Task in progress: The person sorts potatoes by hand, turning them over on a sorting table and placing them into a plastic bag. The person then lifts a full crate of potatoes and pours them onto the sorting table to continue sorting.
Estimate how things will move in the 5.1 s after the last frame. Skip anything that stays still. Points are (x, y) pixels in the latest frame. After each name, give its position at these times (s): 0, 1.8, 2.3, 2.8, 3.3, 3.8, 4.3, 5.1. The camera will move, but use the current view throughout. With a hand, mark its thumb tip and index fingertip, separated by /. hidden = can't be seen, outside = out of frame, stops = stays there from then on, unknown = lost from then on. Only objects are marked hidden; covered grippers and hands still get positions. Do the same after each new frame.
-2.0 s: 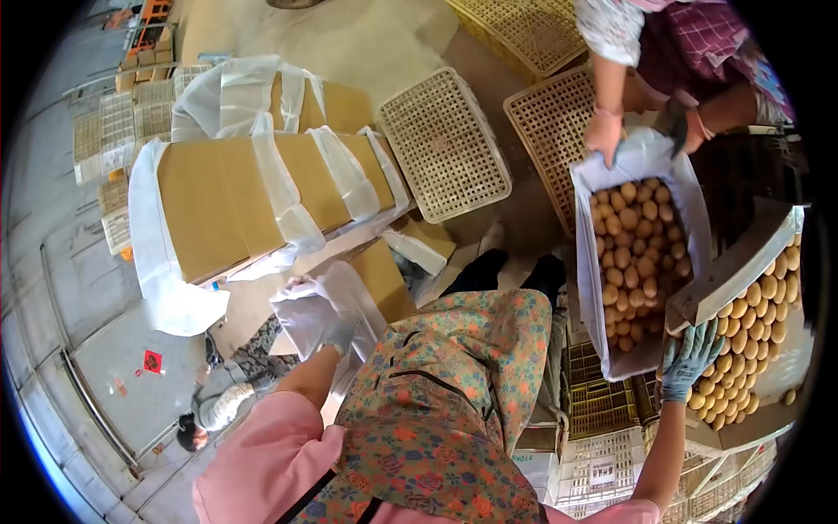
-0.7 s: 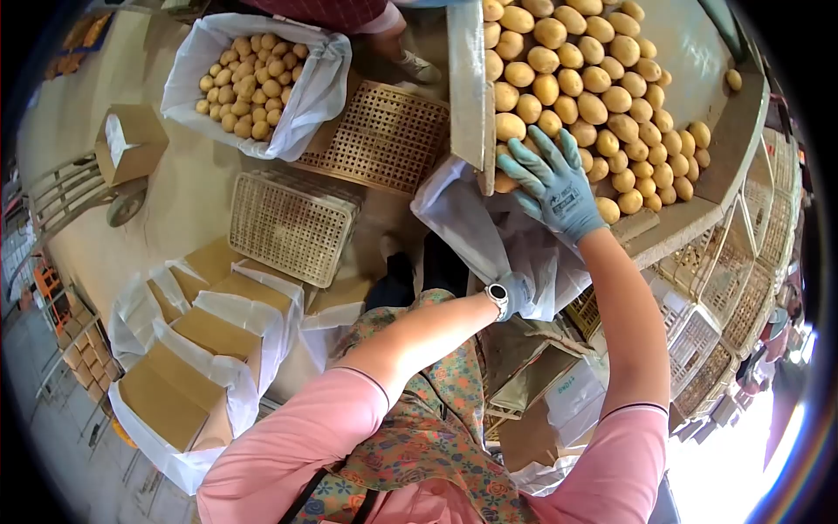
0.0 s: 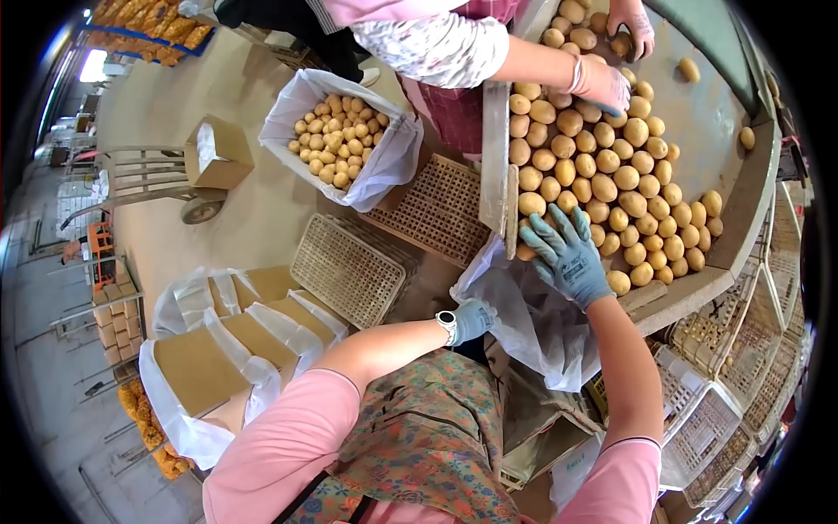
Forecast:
cardboard box lined with white plastic bag: (530, 321) (554, 320) stops
left hand: (481, 327)/(489, 321) (560, 280)/(560, 282) (530, 244)/(563, 247) (521, 257)/(541, 229) (524, 248)/(558, 254) (521, 245)/(557, 255) (524, 251)/(556, 253) (533, 243)/(562, 254)
right hand: (539, 263)/(524, 228) (540, 265)/(531, 235) (499, 357)/(506, 341) (534, 241)/(542, 211) (526, 340)/(541, 320) (524, 340)/(522, 332) (521, 339)/(525, 326) (569, 241)/(602, 228)

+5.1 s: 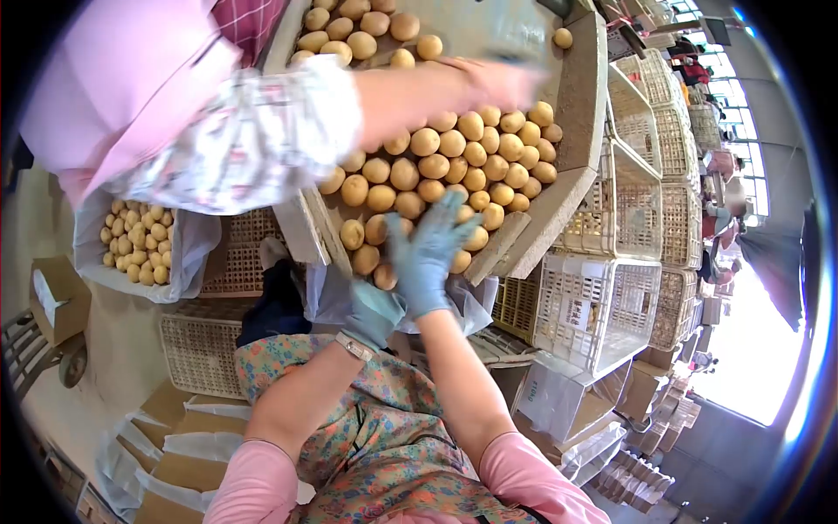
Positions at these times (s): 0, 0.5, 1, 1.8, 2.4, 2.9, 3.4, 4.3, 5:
left hand: (365, 243)/(401, 237) (361, 252)/(400, 238) (360, 246)/(401, 229) (358, 250)/(397, 231) (360, 252)/(395, 236) (362, 248)/(399, 233) (360, 255)/(388, 241) (358, 263)/(390, 243) (361, 260)/(386, 249)
right hand: (401, 224)/(431, 193) (433, 300)/(429, 274) (447, 208)/(452, 177) (431, 219)/(428, 185) (369, 162)/(375, 146) (530, 262)/(550, 239) (481, 266)/(493, 243) (392, 288)/(391, 249) (416, 251)/(433, 225)

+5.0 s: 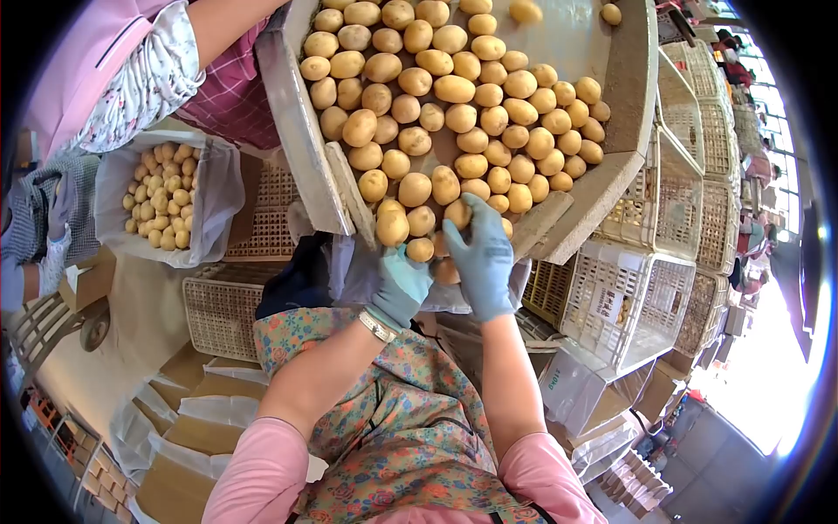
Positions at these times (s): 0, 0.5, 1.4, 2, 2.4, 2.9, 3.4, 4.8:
round brownish potato: (458, 214) (456, 250) hidden hidden hidden hidden hidden hidden
yellow potato: hidden hidden (441, 247) (430, 247) (450, 280) (448, 275) hidden hidden
left hand: (391, 230)/(418, 220) (387, 229)/(435, 231) (394, 217)/(426, 201) (389, 228)/(417, 214) (390, 221)/(429, 211) (392, 228)/(430, 223) (398, 232)/(430, 212) (393, 239)/(407, 218)
right hand: (449, 225)/(469, 199) (486, 240)/(450, 227) (505, 354)/(510, 340) (419, 264)/(437, 223) (468, 261)/(443, 256) (481, 257)/(446, 250) (421, 226)/(443, 188) (406, 227)/(410, 190)

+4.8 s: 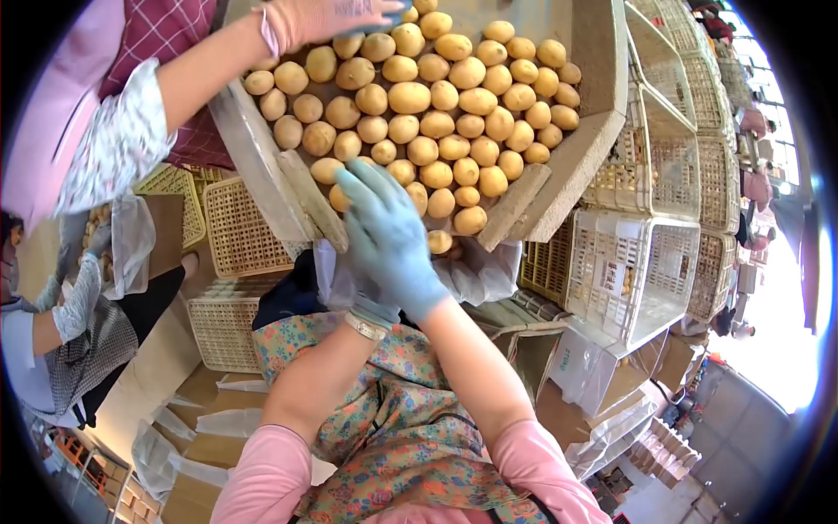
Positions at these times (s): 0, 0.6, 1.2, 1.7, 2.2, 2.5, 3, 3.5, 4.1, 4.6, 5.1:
large oval yellow potato: hidden (425, 225) (425, 225) (436, 249) (447, 296) (476, 346) (560, 431) (590, 416) (568, 399) (569, 407) (584, 392)
left hand: (371, 237)/(381, 214) (377, 229)/(412, 210) (374, 226)/(406, 208) (376, 238)/(413, 224) (384, 233)/(430, 224) (377, 228)/(408, 212) (384, 217)/(408, 202) (381, 216)/(407, 201) (385, 211)/(412, 196) (381, 215)/(408, 200) (384, 219)/(408, 202)
right hand: (366, 225)/(363, 187) (452, 185)/(467, 168) (490, 331)/(498, 312) (434, 257)/(441, 217) (496, 269)/(442, 253) (525, 320)/(474, 300) (571, 392)/(549, 419) (604, 389)/(587, 408) (601, 381)/(566, 365) (549, 415)/(562, 395) (597, 385)/(587, 358)

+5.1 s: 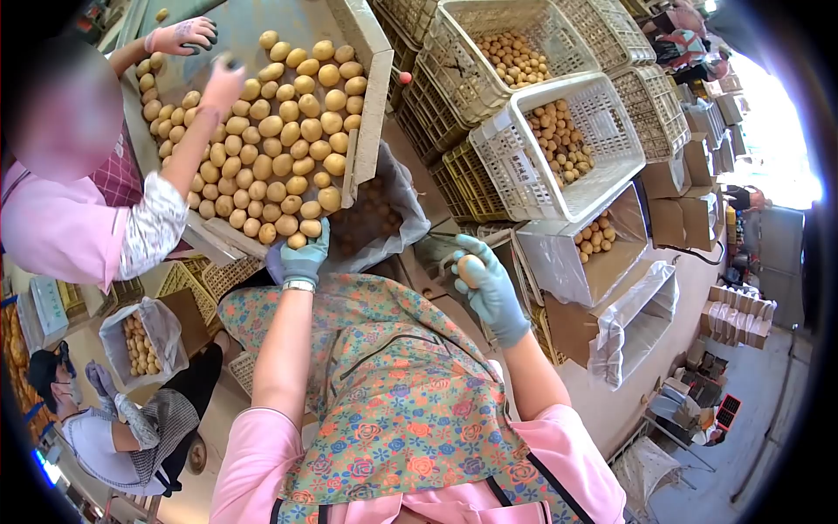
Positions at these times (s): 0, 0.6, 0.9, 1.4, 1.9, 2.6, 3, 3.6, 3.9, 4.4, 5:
large oval yellow potato: (470, 271) (431, 277) (410, 270) hidden hidden hidden hidden hidden hidden hidden hidden
small yellow potato: hidden hidden hidden hidden (290, 187) (419, 265) hidden hidden hidden hidden hidden
left hand: (281, 226)/(294, 208) (279, 225)/(294, 207) (277, 225)/(292, 205) (289, 232)/(301, 213) (308, 231)/(312, 212) (288, 230)/(304, 208) (282, 238)/(267, 223) (286, 238)/(300, 215) (287, 239)/(296, 215) (288, 240)/(296, 216) (269, 220)/(283, 193)
right hand: (474, 258)/(461, 240) (428, 260)/(411, 257) (400, 280)/(400, 244) (539, 242)/(529, 234) (281, 217)/(298, 191) (420, 272)/(414, 247) (266, 241)/(249, 227) (275, 185)/(277, 157) (326, 237)/(309, 227) (302, 232)/(279, 210) (312, 202)/(304, 191)

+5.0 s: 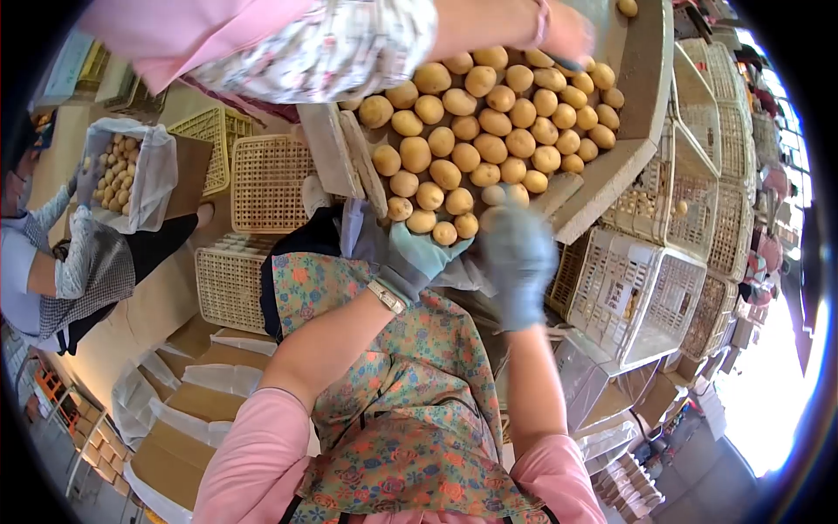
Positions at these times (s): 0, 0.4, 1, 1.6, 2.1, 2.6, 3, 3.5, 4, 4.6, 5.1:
left hand: (418, 176)/(456, 161) (397, 210)/(427, 194) (403, 208)/(426, 193) (401, 197)/(440, 184) stops
right hand: (508, 220)/(513, 202) (400, 225)/(406, 197) (474, 174)/(512, 153) (501, 254)/(501, 225) (492, 244)/(491, 214) (469, 98)/(471, 58) (559, 195)/(565, 173) (559, 211)/(560, 187) (560, 211)/(560, 187) (402, 203)/(414, 176) (402, 222)/(430, 193)

